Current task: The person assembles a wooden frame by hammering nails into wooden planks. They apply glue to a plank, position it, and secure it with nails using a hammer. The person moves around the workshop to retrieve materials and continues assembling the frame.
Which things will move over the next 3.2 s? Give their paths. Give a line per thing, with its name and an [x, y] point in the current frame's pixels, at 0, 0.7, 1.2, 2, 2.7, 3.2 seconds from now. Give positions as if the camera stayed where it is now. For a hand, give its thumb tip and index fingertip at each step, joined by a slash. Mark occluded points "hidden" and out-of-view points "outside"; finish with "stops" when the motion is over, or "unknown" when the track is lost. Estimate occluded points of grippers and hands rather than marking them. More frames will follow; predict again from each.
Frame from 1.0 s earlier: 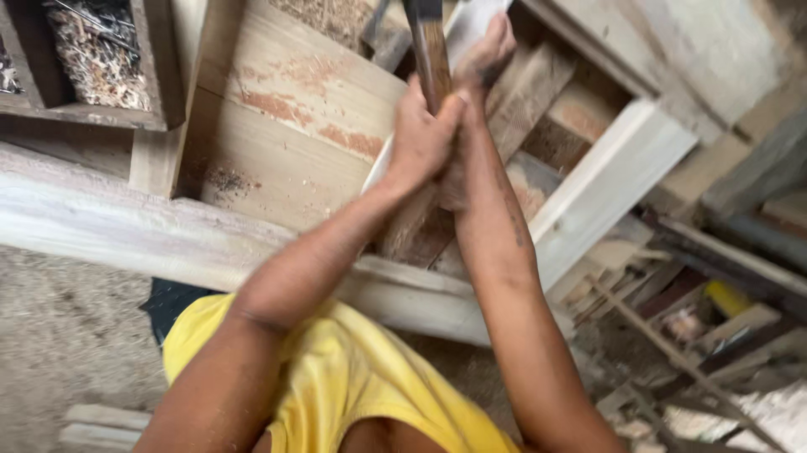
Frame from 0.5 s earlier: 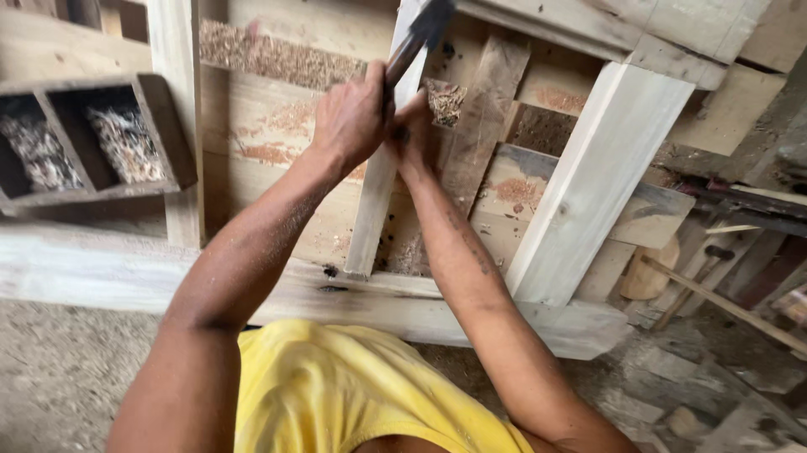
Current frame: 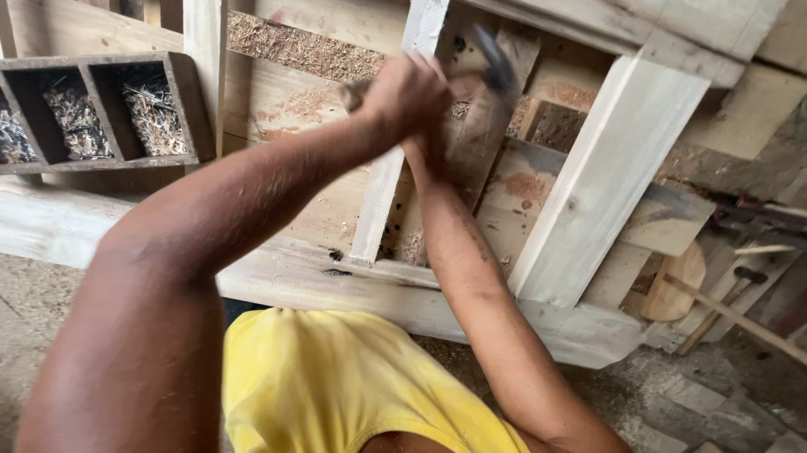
claw hammer with wooden handle: [460, 78] [160, 279] [253, 440] [194, 452] [36, 375] outside
wooden compartment box of nails: [95, 113] [95, 113] [95, 113] outside outside outside
left hand: [460, 112]/[504, 103] [175, 303]/[137, 276] [262, 432]/[263, 437] [196, 446]/[205, 452] [38, 371]/[47, 378] outside
right hand: [418, 99]/[415, 97] [397, 41]/outside [241, 186]/[248, 179] outside/[36, 118] outside outside

